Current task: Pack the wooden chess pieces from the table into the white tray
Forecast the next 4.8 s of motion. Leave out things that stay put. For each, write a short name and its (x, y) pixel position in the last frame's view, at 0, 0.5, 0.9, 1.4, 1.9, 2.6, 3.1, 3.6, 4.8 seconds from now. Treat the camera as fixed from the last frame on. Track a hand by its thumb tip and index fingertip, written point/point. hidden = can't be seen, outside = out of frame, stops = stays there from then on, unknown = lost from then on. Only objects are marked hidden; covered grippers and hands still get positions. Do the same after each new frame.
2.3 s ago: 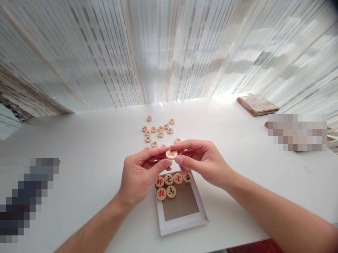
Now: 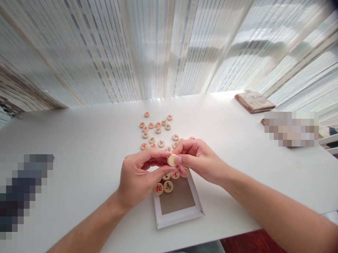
round wooden chess piece with red horse character: (173, 160) (172, 159) (169, 156) (169, 154) (172, 159) (178, 188) (177, 186) stops
left hand: (178, 170)/(175, 158) (178, 171)/(173, 156) (172, 159)/(168, 152) (169, 156)/(167, 151) (166, 153)/(166, 153) (163, 151)/(166, 152) (165, 152)/(167, 153) (164, 152)/(166, 153) (133, 131)/(135, 131)
right hand: (169, 164)/(174, 164) (173, 162)/(172, 161) (174, 158)/(166, 158) (169, 161)/(162, 157) (175, 165)/(172, 162) (182, 191)/(177, 190) (181, 189)/(177, 189) (182, 189)/(178, 190) (181, 121)/(181, 127)

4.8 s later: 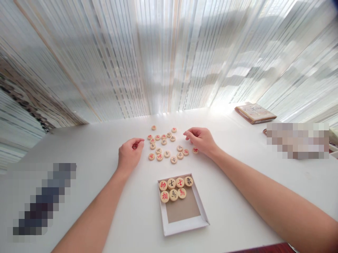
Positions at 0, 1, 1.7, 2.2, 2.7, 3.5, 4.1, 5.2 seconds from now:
round wooden chess piece with red horse character: (154, 128) (154, 124) (164, 156) (166, 158) (167, 162) (168, 165) (170, 169) (169, 166)
left hand: (143, 142)/(144, 142) (158, 127)/(155, 126) (166, 153)/(168, 150) (167, 156)/(169, 152) (173, 167)/(172, 155) (173, 170)/(174, 158) (173, 173)/(174, 166) (171, 173)/(173, 162)
right hand: (185, 133)/(185, 139) (185, 135)/(185, 141) (170, 149)/(168, 151) (167, 160)/(169, 159) (167, 159)/(170, 161) (166, 164)/(173, 167) (166, 181)/(169, 172) (167, 174)/(171, 169)

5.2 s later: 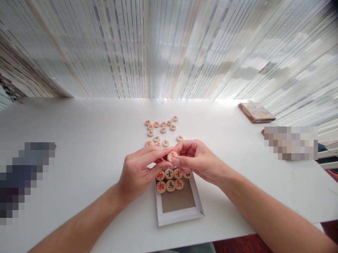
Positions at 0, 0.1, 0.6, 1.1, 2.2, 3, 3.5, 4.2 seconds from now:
right hand: (170, 165)/(172, 160) (169, 168)/(173, 161) (169, 157)/(175, 163) (171, 165)/(170, 161) (170, 159)/(175, 163) (168, 166)/(174, 163) (169, 171)/(175, 164) (171, 167)/(176, 165)

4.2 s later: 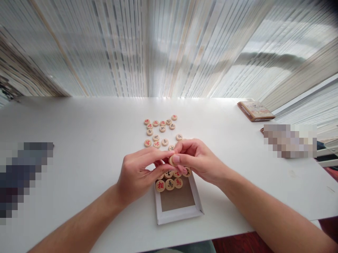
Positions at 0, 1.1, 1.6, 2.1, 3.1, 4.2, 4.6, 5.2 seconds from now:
round wooden chess piece with red horse character: (173, 160) (173, 159) (172, 156) (170, 150) (170, 149) (169, 149) (170, 149) (171, 151)
left hand: (175, 166)/(178, 156) (177, 167)/(179, 155) (175, 164)/(178, 152) (168, 156)/(172, 148) (171, 155)/(170, 147) (167, 152)/(175, 142) (167, 152)/(171, 139) (172, 156)/(175, 145)
right hand: (170, 165)/(175, 163) (174, 171)/(173, 161) (175, 157)/(172, 158) (171, 159)/(171, 152) (170, 152)/(167, 146) (171, 154)/(167, 143) (169, 154)/(170, 147) (170, 155)/(171, 149)

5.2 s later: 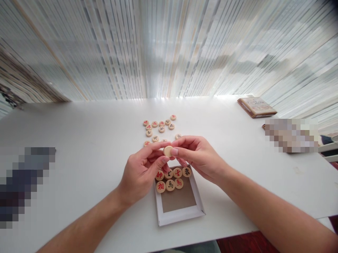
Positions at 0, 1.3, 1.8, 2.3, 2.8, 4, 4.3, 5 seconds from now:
left hand: (170, 157)/(173, 146) (172, 163)/(173, 153) (173, 164)/(173, 152) (173, 165)/(174, 154) (171, 161)/(171, 151) (169, 160)/(172, 148) (167, 155)/(171, 145) (163, 148)/(165, 147)
right hand: (168, 156)/(169, 150) (168, 164)/(172, 161) (169, 163)/(171, 162) (169, 163)/(172, 162) (174, 157)/(168, 153) (167, 155)/(163, 153) (168, 153)/(169, 148) (175, 159)/(170, 157)

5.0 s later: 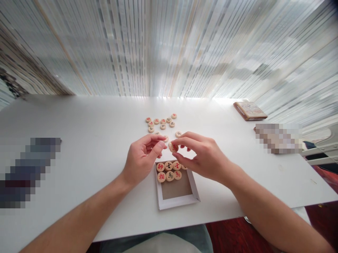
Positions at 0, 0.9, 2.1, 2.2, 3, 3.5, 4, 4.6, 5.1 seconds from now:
round wooden chess piece with red horse character: (172, 147) (179, 175) stops
left hand: (166, 142)/(167, 141) (165, 144)/(168, 146) (162, 143)/(166, 144) (160, 140)/(163, 141) (142, 128)/(146, 131) (145, 130)/(149, 134) (144, 130)/(149, 134) (145, 130)/(149, 135) (149, 134)/(151, 136)
right hand: (176, 151)/(172, 150) (184, 180)/(179, 178) (192, 161)/(189, 159) (191, 142)/(190, 144) (187, 125)/(185, 130) (186, 126)/(185, 131) (187, 125)/(185, 130) stops

